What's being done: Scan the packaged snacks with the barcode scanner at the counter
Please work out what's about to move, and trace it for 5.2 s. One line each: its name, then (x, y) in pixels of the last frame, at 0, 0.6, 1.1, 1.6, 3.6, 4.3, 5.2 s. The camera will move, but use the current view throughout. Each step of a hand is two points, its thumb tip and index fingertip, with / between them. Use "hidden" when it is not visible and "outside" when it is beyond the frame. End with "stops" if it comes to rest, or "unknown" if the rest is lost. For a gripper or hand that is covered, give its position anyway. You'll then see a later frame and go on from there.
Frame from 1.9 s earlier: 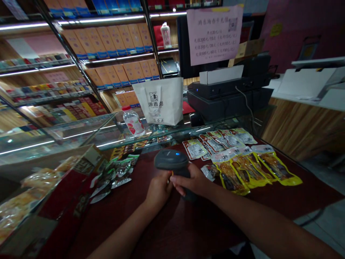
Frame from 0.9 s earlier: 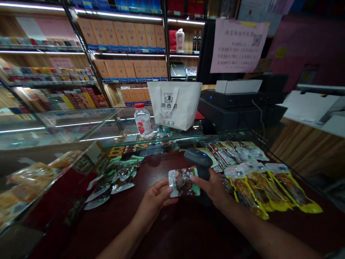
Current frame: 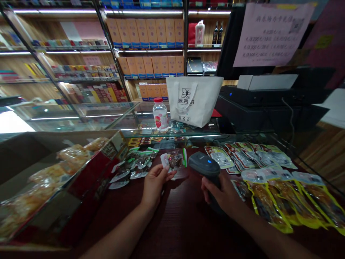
dark handheld barcode scanner: (208, 173) (206, 174) (207, 174) (206, 174) (208, 181) (211, 169) (216, 167)
small clear snack packet with green edge: (174, 160) (174, 160) (161, 156) (146, 162) stops
small clear snack packet with green edge: (241, 189) (241, 189) (241, 189) (241, 189) (224, 177) (189, 175) (192, 174)
left hand: (172, 166)/(169, 166) (172, 167)/(171, 167) (160, 164)/(159, 164) (146, 163)/(147, 161) (200, 176)/(195, 177) (175, 172)/(171, 172) (190, 184)/(188, 182)
right hand: (202, 178)/(204, 186) (201, 181)/(202, 189) (202, 179)/(203, 187) (202, 179)/(201, 183) (207, 197)/(206, 201) (202, 173)/(206, 172) (203, 178)/(209, 177)

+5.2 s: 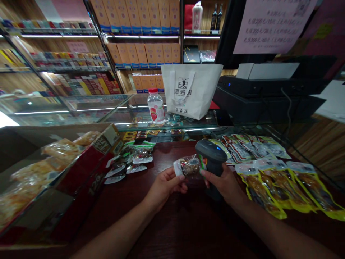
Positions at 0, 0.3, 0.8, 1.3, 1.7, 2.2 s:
dark handheld barcode scanner: (213, 159) (212, 159) (204, 166) (205, 166) (205, 166) (202, 165)
small clear snack packet with green edge: (189, 167) (177, 157) (169, 151) (170, 153) (167, 151) (140, 155)
left hand: (187, 177)/(185, 175) (175, 165)/(171, 169) (168, 160)/(164, 163) (169, 162)/(166, 164) (167, 160)/(163, 161) (143, 158)/(143, 151)
right hand: (200, 171)/(206, 169) (202, 165)/(203, 164) (198, 172)/(199, 178) (198, 173)/(202, 183) (199, 172)/(202, 183) (198, 171)/(201, 179)

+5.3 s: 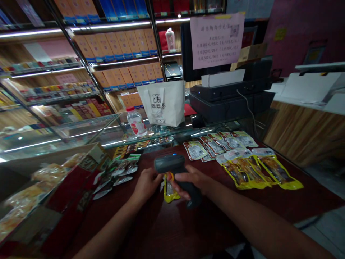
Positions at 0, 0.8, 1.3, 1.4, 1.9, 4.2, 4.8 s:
dark handheld barcode scanner: (174, 169) (183, 158) (182, 160) (182, 160) (182, 160) (178, 162) (176, 163)
yellow vacuum-packed meat snack: (170, 187) (154, 163) (156, 160) (156, 161) (156, 161) (87, 224) (87, 224)
left hand: (167, 173)/(162, 179) (158, 170)/(155, 172) (159, 173)/(154, 176) stops
right hand: (175, 177)/(171, 182) (177, 159)/(178, 162) (176, 165)/(177, 167) (176, 165)/(177, 167) (176, 164)/(177, 170) (180, 173)/(171, 174) (180, 175)/(171, 176)

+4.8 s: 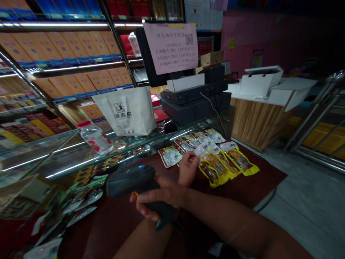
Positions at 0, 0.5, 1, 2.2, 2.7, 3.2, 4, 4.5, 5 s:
dark handheld barcode scanner: (137, 186) (147, 176) (159, 165) (157, 167) (157, 166) (158, 167) (155, 171) (153, 167) (161, 153)
yellow vacuum-packed meat snack: (210, 170) (181, 186) (143, 209) (131, 172) (132, 172) (124, 186) outside outside outside
right hand: (138, 201)/(134, 203) (142, 187)/(142, 188) (149, 178)/(155, 171) (150, 172)/(153, 173) (151, 170)/(154, 174) (151, 172)/(154, 174) (147, 176)/(152, 182) (146, 170)/(151, 182) (154, 163)/(155, 176)

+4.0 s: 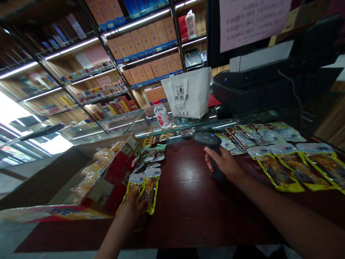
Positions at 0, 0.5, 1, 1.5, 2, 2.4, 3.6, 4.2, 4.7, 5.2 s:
dark handheld barcode scanner: (210, 146) (211, 141) (239, 125) (250, 123) (222, 143) (233, 139) (221, 149) (222, 148) (225, 148) (225, 149)
yellow vacuum-packed meat snack: (275, 170) (275, 170) (275, 170) (246, 168) (205, 166) (210, 161) (192, 149) (193, 150) (168, 162) (136, 189)
left hand: (146, 199)/(142, 193) (181, 175)/(179, 177) unknown
right hand: (205, 147)/(206, 155) (206, 141)/(207, 154) (235, 132)/(228, 146) (243, 126)/(236, 142) (212, 153)/(220, 151) (222, 147)/(224, 144) (218, 151)/(216, 155) (219, 150)/(217, 155) (219, 149)/(222, 158) (220, 149)/(221, 156)

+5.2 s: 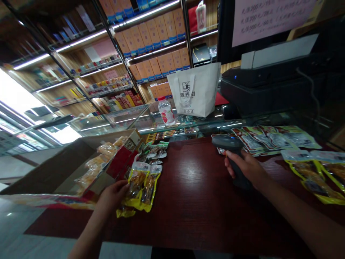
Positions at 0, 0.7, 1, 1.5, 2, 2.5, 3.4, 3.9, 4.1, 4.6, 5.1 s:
dark handheld barcode scanner: (230, 151) (237, 140) (248, 139) (247, 137) (246, 142) (239, 140) (240, 140) (232, 145) (232, 145) stops
yellow vacuum-packed meat snack: (312, 178) (312, 178) (312, 178) (312, 178) (252, 176) (213, 175) (203, 151) (199, 149) (199, 149) (198, 149) (177, 175)
left hand: (133, 186)/(132, 186) (220, 171)/(224, 172) unknown
right hand: (224, 151)/(225, 158) (234, 141)/(226, 147) (249, 144)/(233, 146) (248, 143)/(233, 145) (247, 147)/(234, 149) (228, 145)/(231, 144) (232, 142)/(233, 146) (227, 147)/(227, 155) (227, 147)/(228, 155) (227, 148)/(228, 158) (227, 148)/(229, 160)

